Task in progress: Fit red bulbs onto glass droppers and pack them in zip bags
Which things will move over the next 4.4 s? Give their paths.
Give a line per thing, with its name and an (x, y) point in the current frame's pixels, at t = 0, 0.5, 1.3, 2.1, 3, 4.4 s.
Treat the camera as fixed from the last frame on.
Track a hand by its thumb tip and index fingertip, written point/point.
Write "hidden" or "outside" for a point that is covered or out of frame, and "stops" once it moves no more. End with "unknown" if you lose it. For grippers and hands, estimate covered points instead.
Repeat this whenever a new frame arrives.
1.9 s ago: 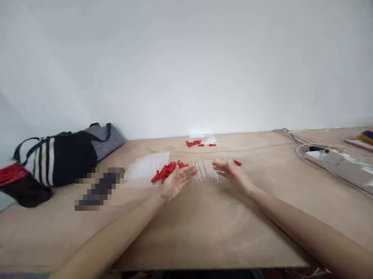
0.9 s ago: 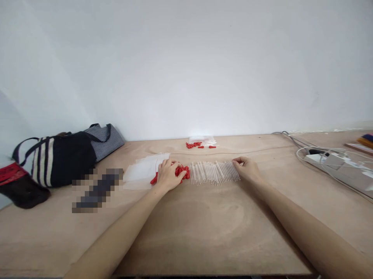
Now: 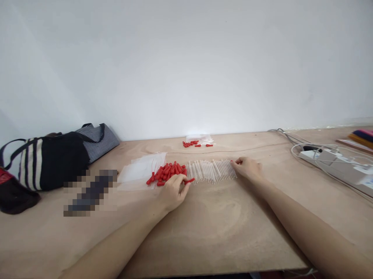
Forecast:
glass dropper tube: hidden (234, 171) (211, 171) (199, 180) stops
left hand: (189, 183)/(189, 183) (192, 189)/(196, 188) (188, 181)/(191, 179) (193, 182)/(194, 179) (195, 186)/(196, 184) (197, 186)/(195, 178)
right hand: (233, 162)/(235, 167) (229, 167)/(237, 174) (213, 174)/(207, 171) (205, 184)/(200, 186) (206, 184)/(201, 186) (203, 184)/(197, 187)

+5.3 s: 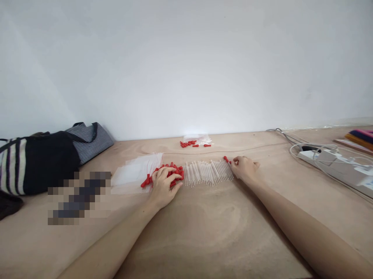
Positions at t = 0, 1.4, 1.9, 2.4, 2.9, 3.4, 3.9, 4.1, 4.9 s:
red rubber bulb: (234, 162) (185, 183) (188, 184) (184, 180) (185, 183) (187, 186) (188, 188) (189, 189) (201, 166)
glass dropper tube: hidden hidden (230, 167) (199, 178) (197, 183) (197, 186) (197, 187) (197, 188) (213, 170)
left hand: (180, 183)/(182, 180) (193, 187)/(188, 186) (192, 189)/(192, 185) (188, 183)/(189, 178) (189, 185)/(192, 182) (190, 186)/(193, 188) (193, 189)/(195, 190) (193, 190)/(196, 191) (188, 183)/(188, 170)
right hand: (234, 163)/(233, 164) (227, 170)/(231, 175) (226, 164)/(231, 172) (210, 183)/(201, 181) (208, 185)/(199, 183) (205, 188)/(199, 188) (204, 188)/(198, 190) (202, 188)/(198, 193) (216, 173)/(212, 175)

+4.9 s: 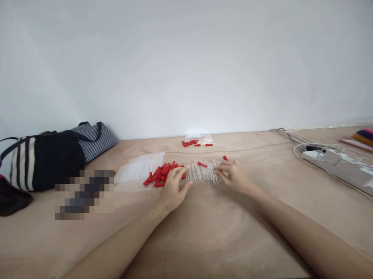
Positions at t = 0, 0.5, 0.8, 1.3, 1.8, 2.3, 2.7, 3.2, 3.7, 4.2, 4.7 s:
red rubber bulb: (202, 164) (225, 158) stops
red rubber bulb: hidden hidden hidden hidden hidden (183, 169) (189, 179) (189, 180) (188, 183) (189, 185) (190, 182)
glass dropper tube: (214, 169) (232, 167) stops
glass dropper tube: hidden hidden hidden hidden (229, 170) (228, 157) (203, 176) (200, 180) stops
left hand: (189, 182)/(190, 169) (187, 184)/(190, 181) (188, 184)/(191, 182) (185, 182)/(187, 180) (185, 175)/(181, 171) (185, 172)/(182, 175) (187, 181)/(191, 175) (190, 182)/(194, 181) (191, 184)/(193, 185) (192, 186)/(194, 187) (193, 184)/(195, 184)
right hand: (217, 172)/(214, 174) (234, 165)/(234, 169) (233, 166)/(233, 170) (228, 168)/(231, 170) (227, 168)/(231, 172) (229, 160)/(228, 161) (211, 179)/(206, 179) (207, 182)/(202, 183) (207, 184)/(202, 187) (204, 185)/(200, 189) (203, 184)/(199, 187)

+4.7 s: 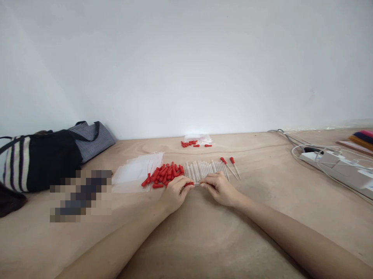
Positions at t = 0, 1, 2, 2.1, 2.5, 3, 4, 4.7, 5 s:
red rubber bulb: (189, 184) (223, 160) stops
red rubber bulb: hidden hidden (188, 182) (189, 185) (184, 183) (185, 184) (188, 191) (187, 188) (202, 166)
glass dropper tube: (199, 184) (229, 168) (231, 170) stops
glass dropper tube: hidden hidden (224, 170) (224, 165) (201, 176) (197, 184) (197, 190) (198, 187) (213, 172)
left hand: (192, 186)/(194, 185) (182, 171)/(180, 167) (189, 184)/(193, 179) (189, 187)/(192, 187) (188, 186)/(188, 182) (189, 186)/(190, 184) (192, 193)/(194, 194) (192, 190)/(192, 190) (189, 186)/(187, 170)
right hand: (203, 186)/(198, 189) (234, 165)/(233, 168) (226, 167)/(229, 177) (226, 165)/(228, 174) (208, 180)/(203, 178) (204, 187)/(197, 186) (202, 191)/(198, 193) (200, 187)/(197, 192) (213, 173)/(210, 176)

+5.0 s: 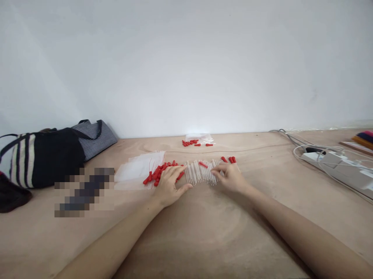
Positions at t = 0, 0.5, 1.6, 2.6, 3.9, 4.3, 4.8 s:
red rubber bulb: (203, 164) (224, 159) stops
red rubber bulb: hidden hidden (175, 173) (189, 182) (192, 179) (193, 180) (195, 181)
glass dropper tube: (214, 171) (230, 166) hidden (232, 171) stops
glass dropper tube: hidden hidden (221, 170) (201, 181) stops
left hand: (190, 185)/(188, 169) (179, 177)/(178, 171) (178, 172)/(179, 170) (190, 185)/(194, 182) (195, 180)/(196, 180) (196, 180)/(197, 182) (197, 182)/(199, 184)
right hand: (214, 172)/(211, 175) (232, 165)/(231, 165) (224, 169)/(227, 177) (211, 184)/(203, 183) (210, 180)/(203, 181) (207, 179)/(204, 182) (206, 180)/(206, 184)

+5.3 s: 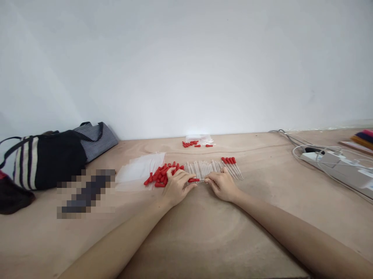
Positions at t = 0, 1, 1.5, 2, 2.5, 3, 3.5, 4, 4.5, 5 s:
red rubber bulb: (194, 180) (224, 159) stops
red rubber bulb: hidden hidden hidden (176, 178) (189, 177) (190, 178) (190, 179) stops
glass dropper tube: (204, 180) (229, 167) (230, 168) stops
glass dropper tube: hidden hidden (223, 170) (221, 161) (201, 176) (200, 177) (199, 178) (200, 179) stops
left hand: (197, 185)/(197, 179) (183, 179)/(183, 177) (184, 181)/(177, 181) (182, 179)/(180, 181) (191, 178)/(195, 177) (193, 178)/(195, 178) (194, 179)/(196, 180) (195, 180)/(197, 183) (195, 179)/(196, 181) (196, 183)/(197, 183)
right hand: (207, 180)/(206, 184) (231, 165)/(230, 165) (227, 167)/(229, 172) (223, 163)/(224, 166) (209, 179)/(200, 175) (207, 180)/(199, 177) (207, 180)/(199, 179) (213, 179)/(202, 180) (213, 180)/(202, 180) (204, 181)/(200, 184)

